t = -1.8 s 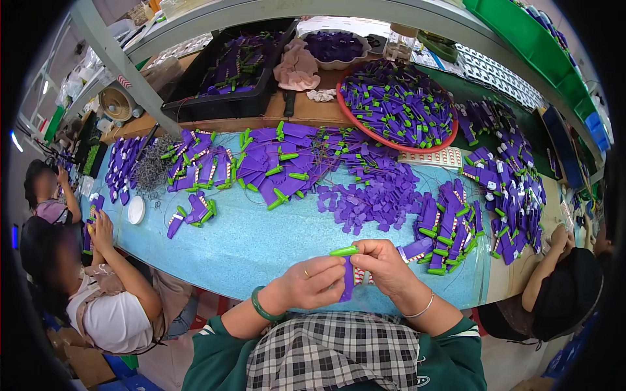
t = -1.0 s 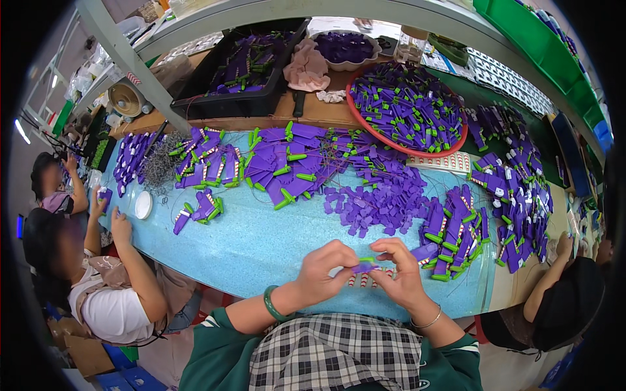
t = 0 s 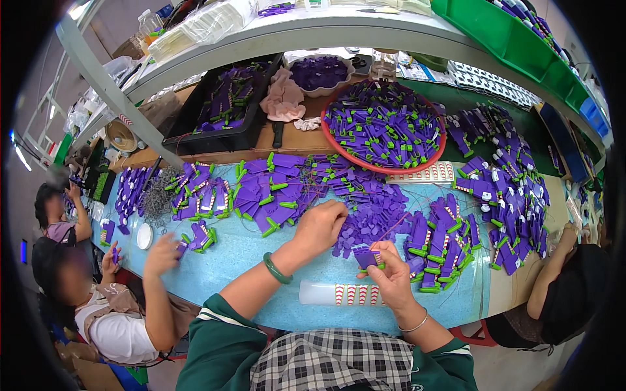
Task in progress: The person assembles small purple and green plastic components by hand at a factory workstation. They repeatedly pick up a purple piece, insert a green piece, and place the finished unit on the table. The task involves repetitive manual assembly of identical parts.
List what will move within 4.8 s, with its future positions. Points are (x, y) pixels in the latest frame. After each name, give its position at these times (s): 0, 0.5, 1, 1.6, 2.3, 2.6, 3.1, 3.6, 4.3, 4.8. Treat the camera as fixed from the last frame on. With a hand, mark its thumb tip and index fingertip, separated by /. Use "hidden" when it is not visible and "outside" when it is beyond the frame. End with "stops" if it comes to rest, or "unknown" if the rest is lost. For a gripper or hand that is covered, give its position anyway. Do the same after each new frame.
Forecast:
purple plastic body with green end bar: (367, 258) (359, 271) (355, 272) (345, 297) (296, 278) (265, 257) (339, 281) (341, 292) hidden hidden
purple plastic body with green end bar: hidden hidden hidden hidden hidden hidden hidden (264, 220) (267, 218) (319, 281)
small purple insert with green tip: hidden (350, 267) (333, 269) hidden hidden hidden hidden hidden hidden hidden
left hand: (342, 219)/(344, 213) (350, 272)/(348, 266) (332, 277)/(334, 265) (336, 300)/(339, 293) (304, 287)/(304, 282) (267, 251)/(272, 246) (343, 287)/(344, 282) (349, 291)/(348, 295) (286, 228)/(277, 210) (327, 286)/(333, 282)
right hand: (367, 269)/(364, 252) (364, 276)/(359, 263) (361, 283)/(359, 264) (356, 305)/(345, 285) (370, 263)/(374, 259) (379, 254)/(382, 248) (349, 281)/(347, 270) (344, 284)/(350, 280) (360, 291)/(359, 277) (342, 292)/(341, 288)

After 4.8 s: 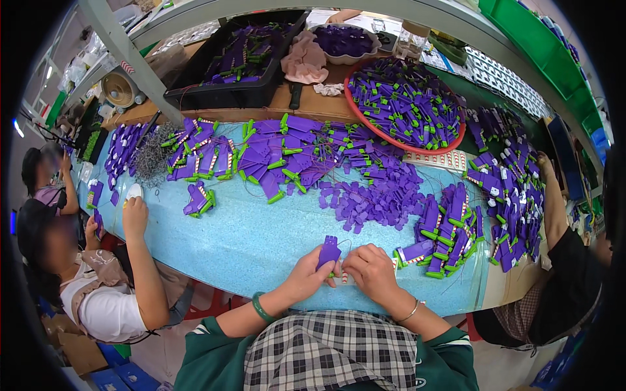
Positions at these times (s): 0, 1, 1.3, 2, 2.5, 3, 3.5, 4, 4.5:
purple plastic body with green end bar: (329, 256) (333, 245) (333, 245) (336, 258) (345, 277) (342, 270) (348, 280) (398, 225) (372, 254)
red and white chevron sticker: hidden (349, 247) (349, 249) (352, 258) (338, 280) (363, 262) (385, 244) (404, 228) (379, 251)
left hand: (334, 262)/(340, 258) (336, 255)/(344, 235) (336, 258)/(345, 237) (342, 264)/(351, 255) (352, 267)/(356, 286) (332, 271)/(333, 279) (334, 284)/(340, 283) (372, 215)/(373, 210) (364, 254)/(364, 255)
right hand: (347, 270)/(348, 265) (344, 257)/(348, 254) (344, 258)/(350, 255) (345, 263)/(352, 249) (347, 266)/(335, 262) (348, 255)/(350, 261) (344, 281)/(345, 296) (390, 235)/(390, 227) (378, 256)/(374, 243)

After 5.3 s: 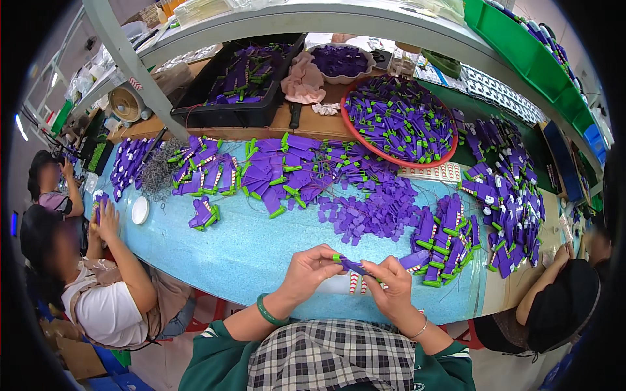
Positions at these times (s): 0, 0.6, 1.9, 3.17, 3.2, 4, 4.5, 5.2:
purple plastic body with green end bar: (363, 271) (339, 280) (343, 274) hidden hidden (231, 193) stops
red and white chevron sticker: (376, 279) (352, 280) hidden hidden hidden (231, 198) stops
red and white chevron sticker: hidden hidden hidden hidden hidden (347, 288) (350, 262) (350, 262)
left hand: (341, 270)/(342, 261) (346, 287)/(341, 281) (349, 278)/(345, 275) (255, 165)/(261, 152) (255, 163)/(262, 150) (341, 274)/(343, 273) (340, 268)/(345, 262) (339, 270)/(348, 251)
right hand: (366, 279)/(362, 261) (359, 280)/(354, 259) (347, 271)/(357, 266) (404, 255)/(405, 236) (391, 263)/(390, 246) (354, 279)/(355, 276) (349, 271)/(353, 264) (345, 271)/(351, 268)

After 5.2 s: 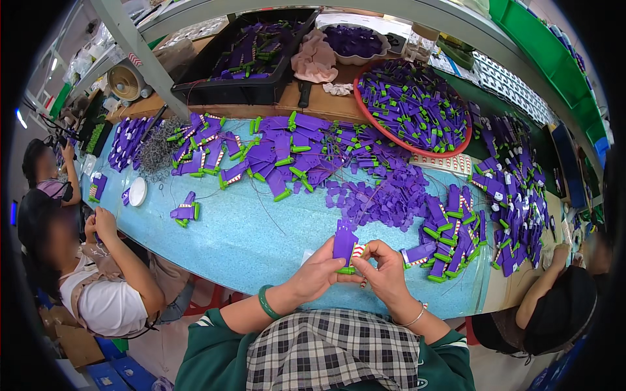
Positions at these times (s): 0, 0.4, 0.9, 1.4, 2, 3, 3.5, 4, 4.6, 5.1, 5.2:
purple plastic body with green end bar: (344, 246) (346, 251) (347, 262) (353, 257) (355, 282) (381, 235) (370, 243) (349, 260) (286, 221) (344, 244) (351, 254)
red and white chevron sticker: (358, 251) (359, 257) (349, 270) (357, 276) (365, 282) (390, 235) (378, 245) (358, 259) (298, 224) hidden hidden
left hand: (346, 260)/(357, 239) (353, 266)/(360, 247) (344, 254)/(358, 265) (347, 263)/(347, 257) (342, 278)/(342, 284) (359, 172)/(363, 166) (350, 240)/(350, 228) (354, 270)/(358, 261) (293, 217)/(295, 212) (347, 252)/(346, 248) (354, 261)/(353, 255)
right hand: (352, 260)/(359, 258) (357, 260)/(365, 261) (345, 269)/(353, 243) (379, 241)/(362, 234) (349, 262)/(348, 272) (381, 246)/(380, 229) (374, 254)/(374, 232) (358, 279)/(354, 254) (373, 225)/(370, 222) (368, 246)/(369, 242) (362, 251)/(365, 246)

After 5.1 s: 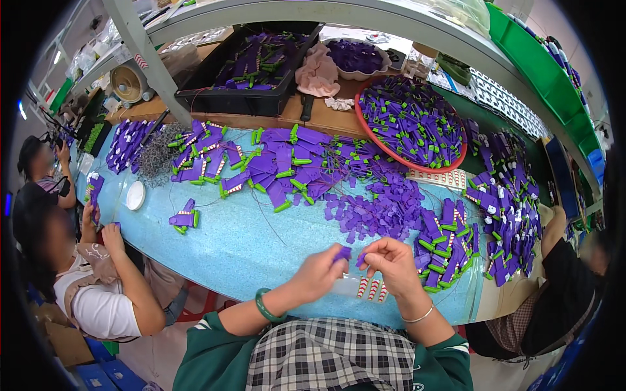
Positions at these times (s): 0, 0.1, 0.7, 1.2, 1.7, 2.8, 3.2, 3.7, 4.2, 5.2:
purple plastic body with green end bar: (341, 255) (349, 264) (350, 273) hidden hidden hidden hidden hidden hidden hidden
bunch of purple and green bodies with stickers: (210, 159) (210, 159) (210, 159) (210, 159) (202, 162) (203, 178) stops
bunch of plain purple and green bodies: (287, 163) (287, 163) (287, 163) (287, 163) (287, 163) (287, 163) (288, 180) (294, 193) (290, 191) (290, 191)
left hand: (345, 262)/(343, 259) (351, 271)/(350, 266) (360, 275)/(355, 280) (239, 189)/(236, 175) (224, 164)/(214, 145) (243, 196)/(243, 181) (265, 151)/(268, 137) (282, 194)/(278, 178) (259, 216)/(257, 214) (352, 279)/(351, 277)
right hand: (365, 257)/(366, 253) (359, 262)/(363, 257) (357, 266)/(363, 266) (439, 243)/(443, 232) (396, 268)/(398, 258) (370, 282)/(371, 275) (368, 284)/(369, 276) (364, 287)/(365, 281) (373, 283)/(374, 277) (365, 282)/(369, 277)

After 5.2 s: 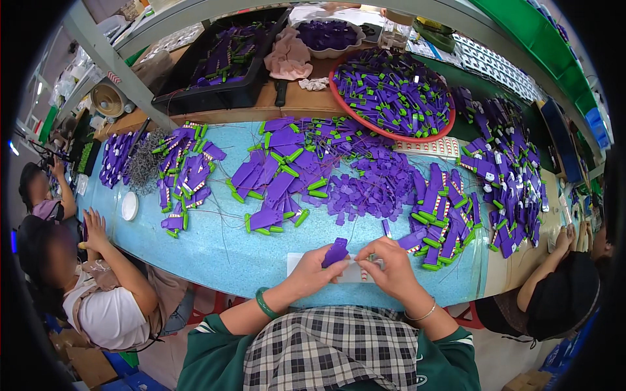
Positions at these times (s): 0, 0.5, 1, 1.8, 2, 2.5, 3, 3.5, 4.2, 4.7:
purple plastic body with green end bar: (335, 255) (329, 245) (337, 239) (341, 250) (340, 253) (347, 271) (344, 263) (350, 279) (356, 249) (440, 214)
red and white chevron sticker: (354, 264) (352, 245) (352, 245) (354, 258) (354, 256) (339, 273) (352, 266) (361, 280) (367, 254) (446, 222)
left hand: (347, 263)/(347, 261) (340, 252)/(346, 243) (338, 250)/(347, 229) (350, 265)/(354, 251) (350, 266)/(354, 251) (354, 259)/(348, 290) (334, 267)/(337, 268) (334, 278)/(340, 280) (355, 254)/(350, 251) (385, 239)/(391, 231)
right hand: (361, 265)/(364, 260) (350, 256)/(354, 251) (347, 254)/(355, 253) (353, 255)/(363, 259) (353, 257)/(363, 256) (347, 260)/(337, 259) (351, 245)/(349, 250) (341, 257)/(342, 274) (367, 267)/(364, 249) (432, 225)/(435, 215)

